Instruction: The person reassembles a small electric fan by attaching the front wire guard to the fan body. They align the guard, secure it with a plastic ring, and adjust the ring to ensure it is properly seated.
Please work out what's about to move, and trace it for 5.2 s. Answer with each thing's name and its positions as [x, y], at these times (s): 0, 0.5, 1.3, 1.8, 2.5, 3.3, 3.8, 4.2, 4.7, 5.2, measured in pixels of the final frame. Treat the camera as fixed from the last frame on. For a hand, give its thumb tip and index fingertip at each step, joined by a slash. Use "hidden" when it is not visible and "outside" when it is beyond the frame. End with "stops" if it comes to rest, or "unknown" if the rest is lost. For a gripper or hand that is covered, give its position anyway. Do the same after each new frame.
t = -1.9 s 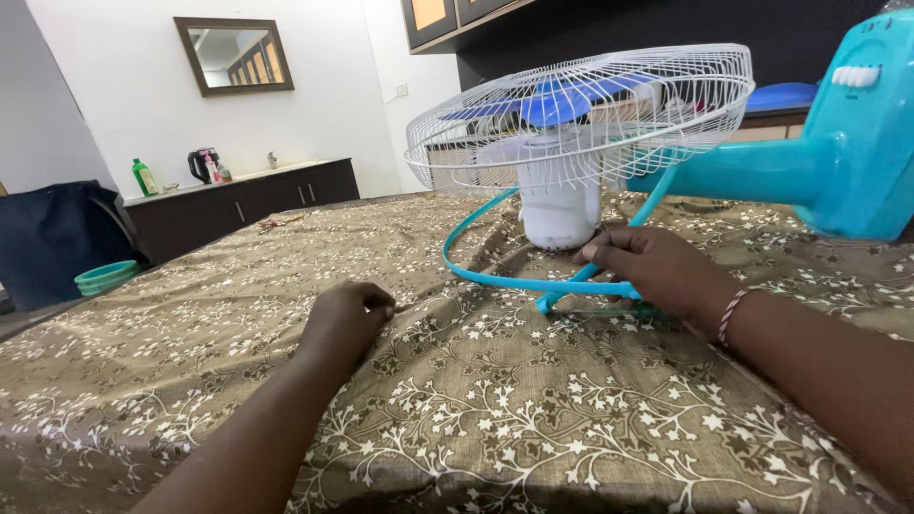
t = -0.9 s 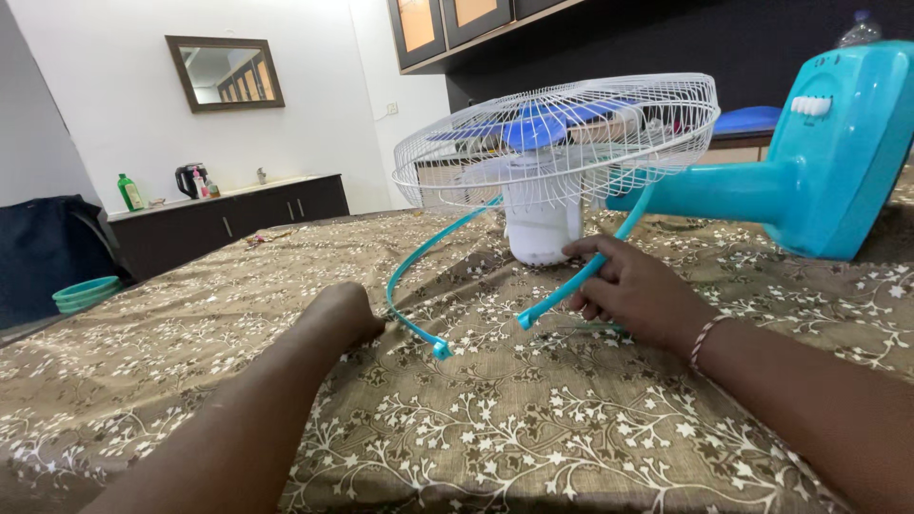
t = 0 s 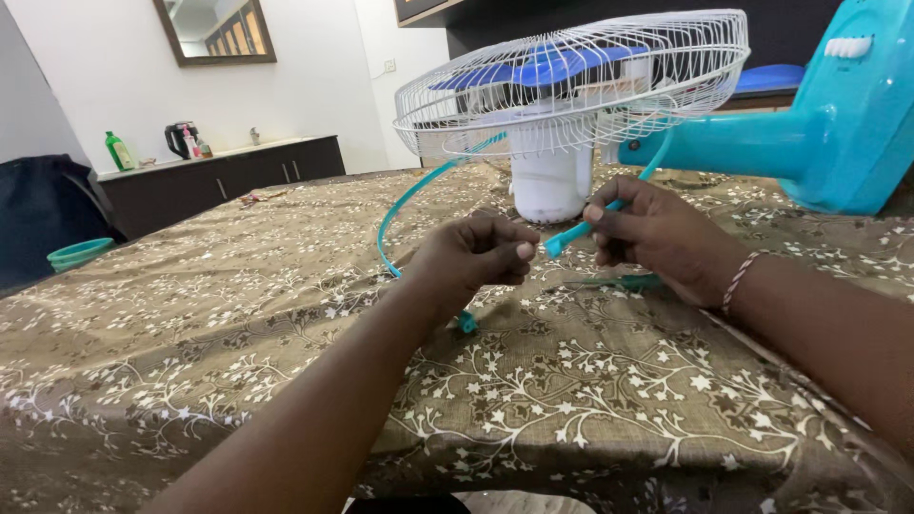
turquoise plastic guard ring: [381, 236] [381, 241] [382, 242] [382, 240] [382, 241] [371, 236] [363, 240] [355, 241] [379, 224] [402, 220]
small metal screw: [537, 243] [549, 242] hidden hidden hidden hidden [544, 291] [544, 291] hidden hidden
left hand: [525, 248]/[526, 244] [541, 246]/[530, 232] [546, 249]/[540, 239] [551, 249]/[549, 242] [554, 238]/[539, 246] [564, 245]/[552, 238] [460, 295]/[454, 291] [421, 335]/[430, 311] [520, 199]/[510, 180] [570, 215]/[576, 185]
right hand: [589, 213]/[594, 220] [601, 200]/[602, 206] [597, 197]/[594, 197] [563, 251]/[549, 238] [559, 250]/[554, 247] [604, 193]/[597, 231] [575, 244]/[577, 267] [564, 277]/[568, 268] [579, 246]/[584, 245] [664, 181]/[650, 176]

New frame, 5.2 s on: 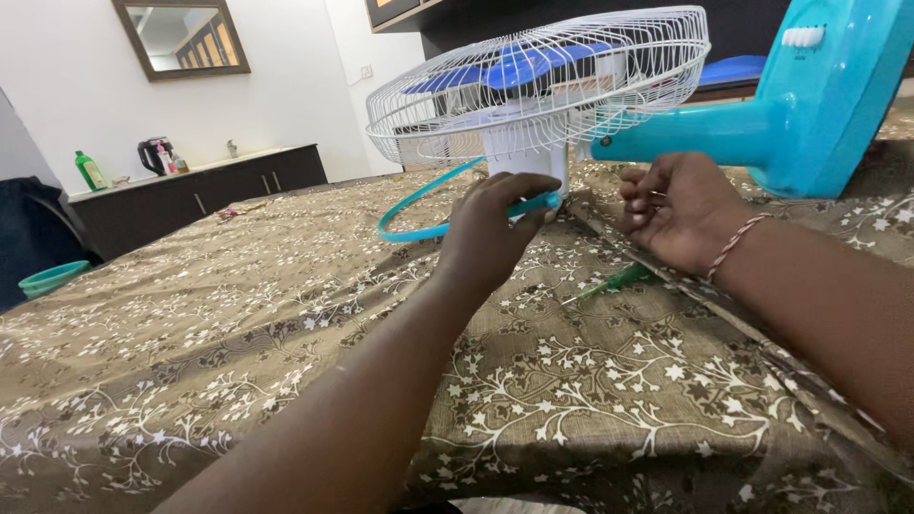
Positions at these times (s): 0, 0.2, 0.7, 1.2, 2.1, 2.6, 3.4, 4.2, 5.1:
turquoise plastic guard ring: [381, 228] [377, 227] [381, 231] [386, 233] [386, 240] [387, 244] [376, 247] [374, 241] [383, 241]
left hand: [548, 215]/[553, 185] [542, 224]/[548, 197] [549, 240]/[553, 214] [560, 238]/[553, 215] [550, 232]/[547, 212] [564, 237]/[544, 203] [533, 213]/[522, 212] [529, 212]/[522, 209] [535, 220]/[529, 215]
right hand: [640, 177]/[627, 172] [670, 112]/[624, 150] [674, 96]/[653, 119] [612, 146]/[603, 160] [584, 206]/[566, 215] [565, 201]/[567, 218] [577, 223]/[557, 210] [578, 197]/[566, 201] [567, 210]/[552, 217]

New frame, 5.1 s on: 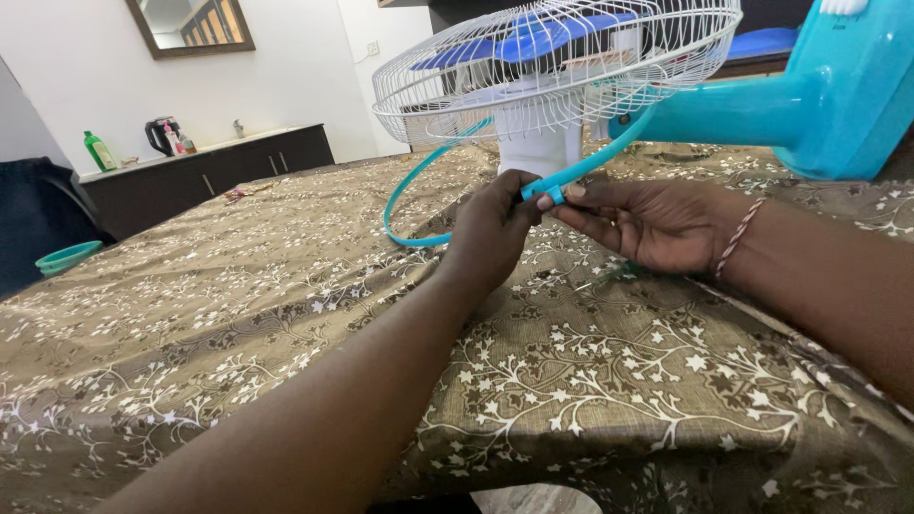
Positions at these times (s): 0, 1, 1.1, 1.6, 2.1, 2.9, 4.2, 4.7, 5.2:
left hand: [547, 200]/[540, 194] [552, 214]/[545, 203] [549, 218]/[544, 209] [546, 204]/[536, 199] [552, 214]/[574, 161] [537, 204]/[537, 188] [549, 198]/[544, 184] [539, 192]/[545, 176] [547, 192]/[540, 170]
right hand: [581, 189]/[565, 196] [600, 157]/[594, 170] [605, 152]/[605, 165] [597, 166]/[594, 172] [581, 186]/[577, 187] [545, 280]/[542, 273] [571, 186]/[567, 183] [560, 200]/[566, 188] [568, 178]/[567, 167]

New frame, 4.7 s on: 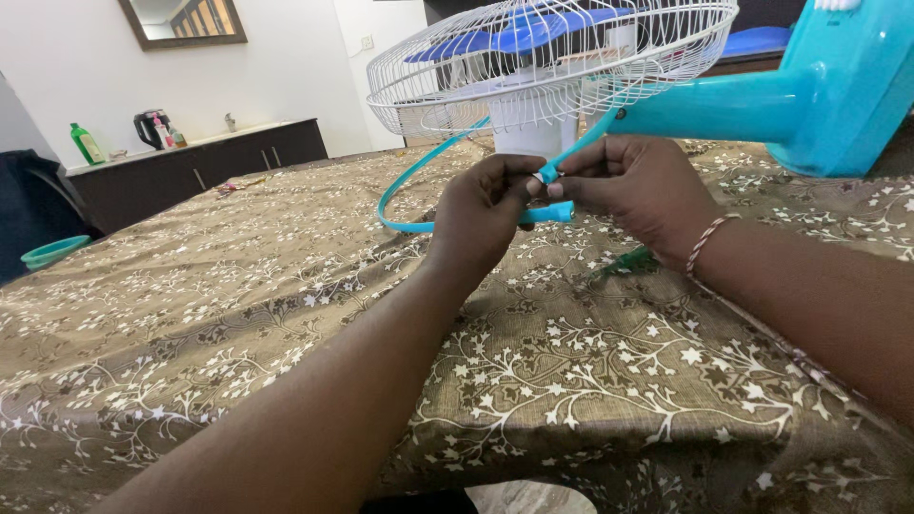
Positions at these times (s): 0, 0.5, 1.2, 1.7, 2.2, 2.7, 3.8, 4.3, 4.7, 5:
turquoise plastic guard ring: [381, 211] [385, 211] [392, 208] [385, 213] [391, 213] [381, 216] [369, 219] [359, 218] stops
left hand: [537, 185]/[543, 170] [545, 186]/[538, 164] [539, 178]/[542, 161] [536, 176]/[538, 176] [552, 191]/[544, 183] [536, 176]/[525, 176] [537, 188]/[527, 185] [537, 200]/[527, 193] [531, 207]/[522, 200] [536, 212]/[524, 205]
right hand: [558, 194]/[564, 182] [566, 171]/[565, 160] [560, 175]/[561, 174] [569, 167]/[571, 161] [580, 146]/[585, 143] [573, 150]/[577, 147] [564, 167]/[573, 165] [556, 188]/[557, 173] [554, 199]/[555, 183] [560, 209]/[560, 190]

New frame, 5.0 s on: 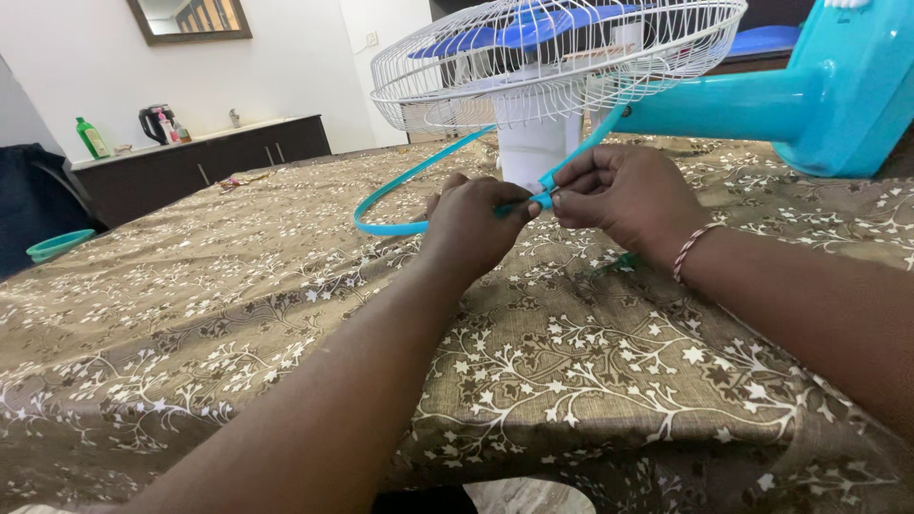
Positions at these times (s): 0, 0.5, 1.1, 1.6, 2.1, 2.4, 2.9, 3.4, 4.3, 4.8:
turquoise plastic guard ring: [357, 217] [354, 217] [359, 209] [375, 206] [379, 210] [380, 209] [381, 211] [383, 208] [378, 211] [372, 219]
left hand: [538, 209]/[526, 202] [560, 194]/[546, 170] [542, 189]/[540, 197] [544, 199]/[552, 184] [536, 195]/[541, 182] [539, 189]/[543, 175] [538, 189]/[533, 183] [540, 190]/[539, 180] [537, 185]/[534, 175] [531, 182]/[529, 174]
right hand: [562, 206]/[562, 187] [557, 217]/[563, 199] [565, 202]/[558, 205] [576, 173]/[576, 181] [585, 167]/[578, 171] [580, 168]/[569, 174] [578, 173]/[573, 175] [574, 177]/[564, 178] stops

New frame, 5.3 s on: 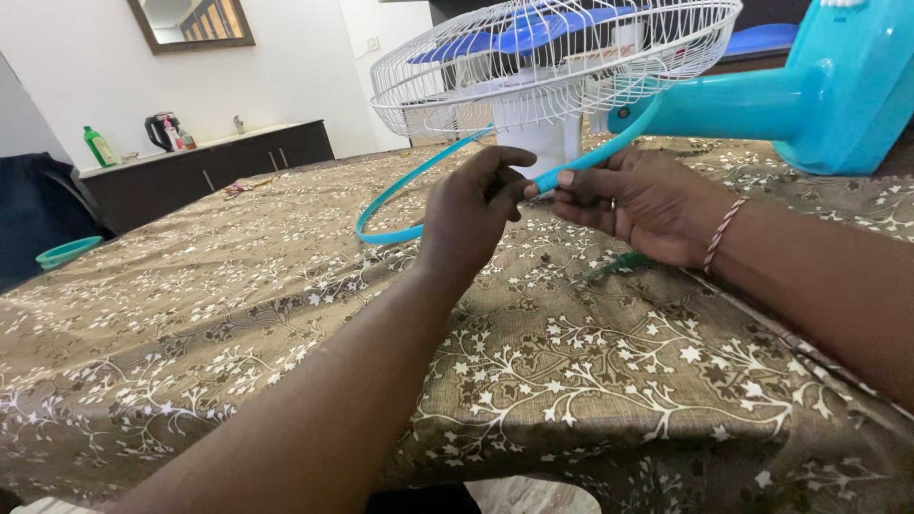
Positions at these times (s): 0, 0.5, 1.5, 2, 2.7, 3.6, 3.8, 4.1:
green-handled screwdriver: [620, 264] [620, 264] [620, 264] [620, 264] [620, 264] [644, 256] [645, 201] [641, 190]
small metal screw: hidden hidden [543, 185] [554, 165] hidden hidden hidden hidden
left hand: [526, 188]/[527, 159] [529, 199]/[565, 177] [519, 190]/[505, 197] [528, 170]/[519, 187] [551, 219]/[538, 197] [527, 217]/[524, 207] stops
right hand: [570, 178]/[564, 182] [580, 177]/[575, 178] [575, 166]/[566, 176] [585, 152]/[579, 152] [575, 200]/[575, 194] [639, 268]/[634, 254] [639, 216]/[621, 191] [638, 201]/[631, 181]

